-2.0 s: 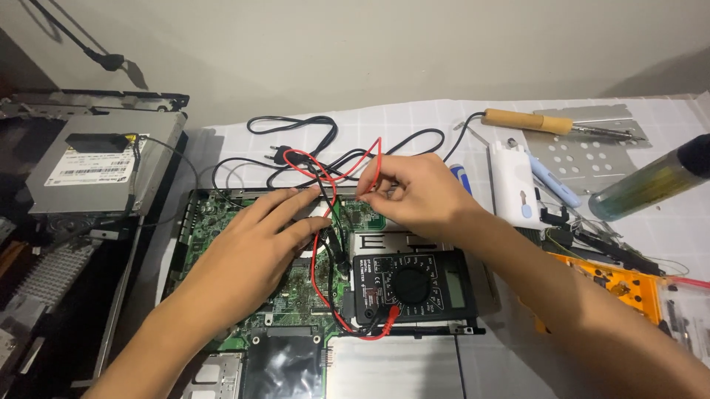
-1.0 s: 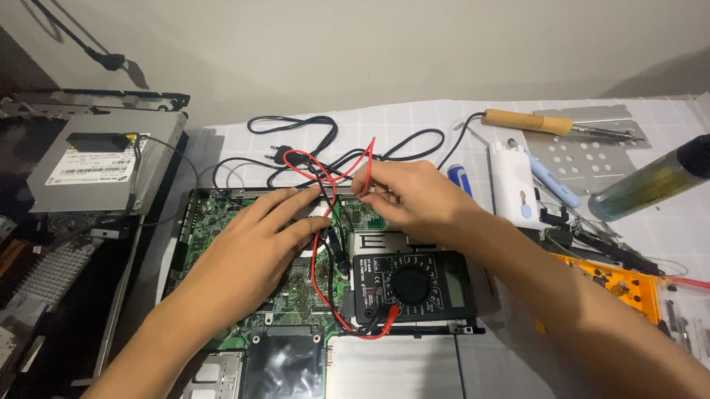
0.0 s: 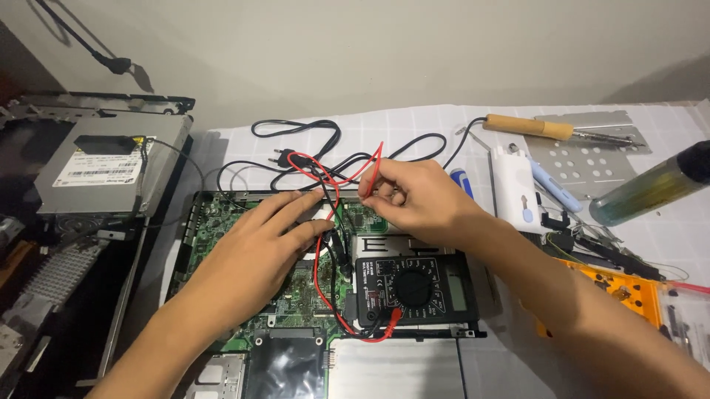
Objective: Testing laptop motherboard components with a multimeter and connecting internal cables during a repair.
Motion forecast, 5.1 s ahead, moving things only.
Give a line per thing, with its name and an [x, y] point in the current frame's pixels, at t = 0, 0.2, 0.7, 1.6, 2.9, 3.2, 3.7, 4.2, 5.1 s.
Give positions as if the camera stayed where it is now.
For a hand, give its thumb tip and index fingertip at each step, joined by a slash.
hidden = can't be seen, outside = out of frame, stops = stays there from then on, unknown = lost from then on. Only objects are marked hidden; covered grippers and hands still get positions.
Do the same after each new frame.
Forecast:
red multimeter test lead: [372, 184] [371, 184] [370, 185] [359, 193] [353, 201] [347, 206] [345, 205] [344, 206] [344, 211]
left hand: [298, 248]/[324, 221] [292, 248]/[325, 221] [292, 247]/[325, 222] [290, 250]/[326, 221] [318, 233]/[322, 218] [313, 228]/[316, 222] [308, 226]/[312, 219] [306, 224]/[311, 219] [306, 226]/[308, 225]
right hand: [370, 203]/[368, 201] [369, 203]/[364, 204] [367, 202]/[362, 202] [355, 211]/[350, 213] [355, 208]/[351, 200] [353, 214]/[351, 205] [354, 210]/[352, 201] [352, 211]/[351, 203] [351, 216]/[349, 209]

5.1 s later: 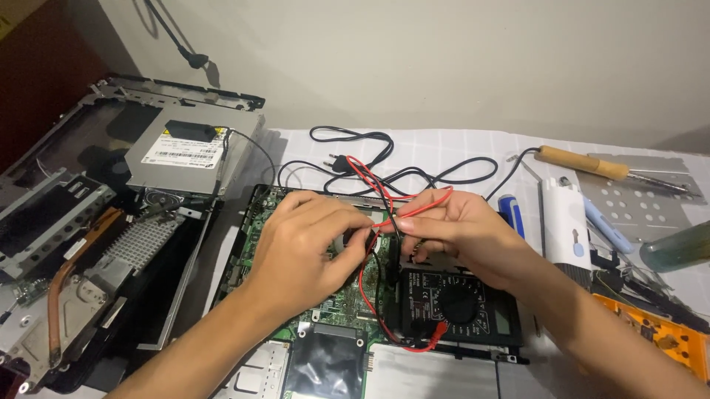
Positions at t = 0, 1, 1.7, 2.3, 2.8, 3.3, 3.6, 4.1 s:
red multimeter test lead: [399, 218] [404, 212] [373, 213] [377, 216] [383, 218] [382, 221] stops
left hand: [365, 228]/[367, 227] [383, 241]/[387, 229] [383, 243]/[378, 234] [386, 245]/[358, 246] [386, 246]/[364, 249] [382, 250]/[360, 249] [387, 252]/[360, 250] [394, 246]/[372, 247]
right hand: [403, 225]/[399, 218] [401, 229]/[396, 218] [424, 199]/[418, 195] [422, 203]/[417, 195] [421, 203]/[416, 197] [430, 223]/[417, 231] [466, 343]/[460, 253] [491, 379]/[473, 255]

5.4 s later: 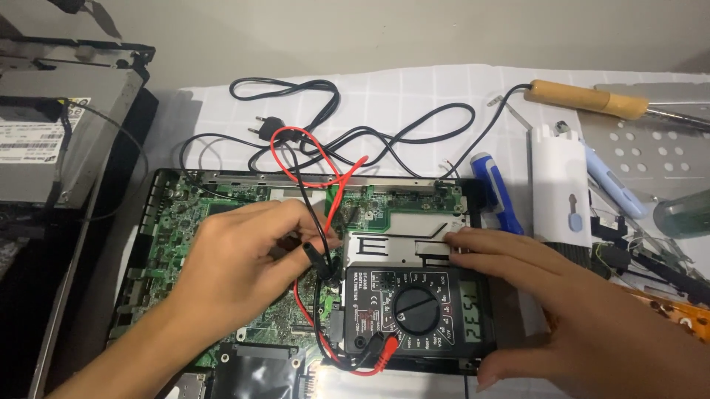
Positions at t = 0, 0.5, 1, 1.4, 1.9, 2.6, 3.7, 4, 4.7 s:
red multimeter test lead: [333, 213] [333, 212] [338, 208] [319, 218] [322, 221] [318, 220] [317, 229] stops
black multimeter probe: [317, 263] [317, 263] [317, 263] [317, 263] [317, 263] [341, 262] [344, 256] stops
left hand: [320, 242]/[307, 249] [313, 247]/[310, 250] [316, 239]/[314, 226] [316, 243]/[291, 250] [305, 239]/[296, 241] [315, 239]/[309, 235] [310, 258]/[313, 246] [311, 262]/[313, 249] [305, 266]/[307, 252]
right hand: [479, 374]/[445, 251] [476, 373]/[446, 253] [488, 371]/[460, 247] [496, 363]/[458, 252] [452, 297]/[431, 231] [330, 282]/[321, 268] [346, 270]/[329, 255] [351, 265]/[332, 252] [350, 264]/[328, 250]

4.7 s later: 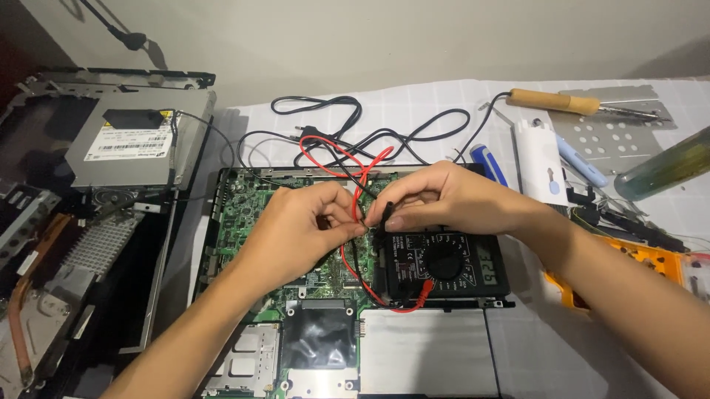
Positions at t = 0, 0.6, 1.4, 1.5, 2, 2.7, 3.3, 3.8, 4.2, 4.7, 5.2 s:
red multimeter test lead: [355, 205] [357, 208] [354, 224] [353, 222] [353, 223] [357, 226] [361, 236] [361, 236] [358, 233] [363, 236] [364, 236]
left hand: [351, 235]/[352, 223] [351, 235]/[352, 223] [362, 254]/[355, 247] [361, 254]/[354, 247] [358, 255]/[352, 250] [359, 255]/[354, 248] [362, 267]/[359, 258] [359, 269]/[357, 259] [360, 266]/[359, 253] [352, 264]/[356, 257] [348, 265]/[356, 257]

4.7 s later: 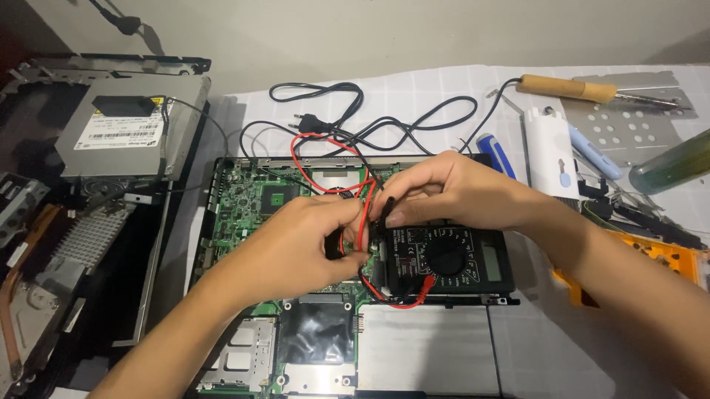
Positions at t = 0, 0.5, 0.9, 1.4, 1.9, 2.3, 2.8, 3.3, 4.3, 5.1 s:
red multimeter test lead: [362, 231] [362, 230] [364, 231] [357, 223] [358, 225] [355, 228] [335, 193] [318, 207] [307, 216] [304, 218]
left hand: [351, 259]/[354, 252] [346, 260]/[354, 252] [348, 260]/[354, 254] [362, 250]/[351, 248] [361, 253]/[335, 252] [356, 257]/[336, 255] [342, 214]/[331, 219] [330, 227]/[318, 239] [306, 236]/[289, 239] [306, 237]/[287, 241]

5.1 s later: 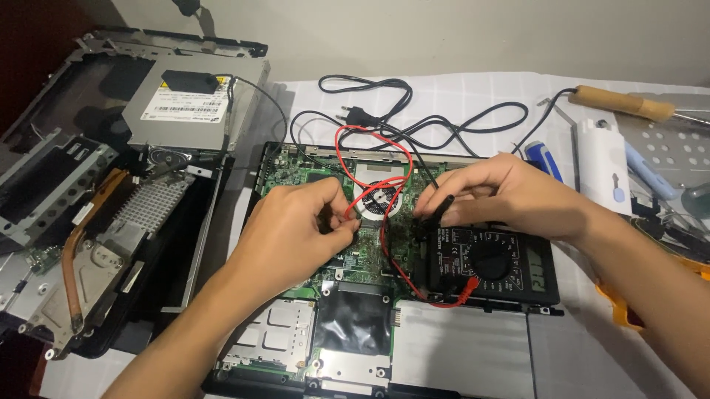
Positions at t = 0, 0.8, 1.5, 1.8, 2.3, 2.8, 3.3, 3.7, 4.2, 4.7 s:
red multimeter test lead: [352, 205] [353, 205] [356, 207] [358, 206] [356, 208] [358, 206] [357, 207] [359, 206] [346, 190] [334, 201]
left hand: [352, 225]/[334, 226] [352, 225]/[337, 229] [356, 228]/[347, 225] [357, 229]/[349, 227] [355, 230]/[347, 228] [353, 231]/[345, 228] [354, 231]/[347, 227] [356, 229]/[347, 225] [344, 217]/[340, 216] [334, 224]/[320, 227]
right hand: [443, 221]/[428, 216] [441, 220]/[423, 212] [440, 221]/[425, 212] [441, 220]/[423, 211] [439, 220]/[424, 211] [438, 223]/[423, 214] [440, 220]/[424, 213] [441, 222]/[426, 212] [490, 239]/[454, 175] [513, 221]/[499, 203]

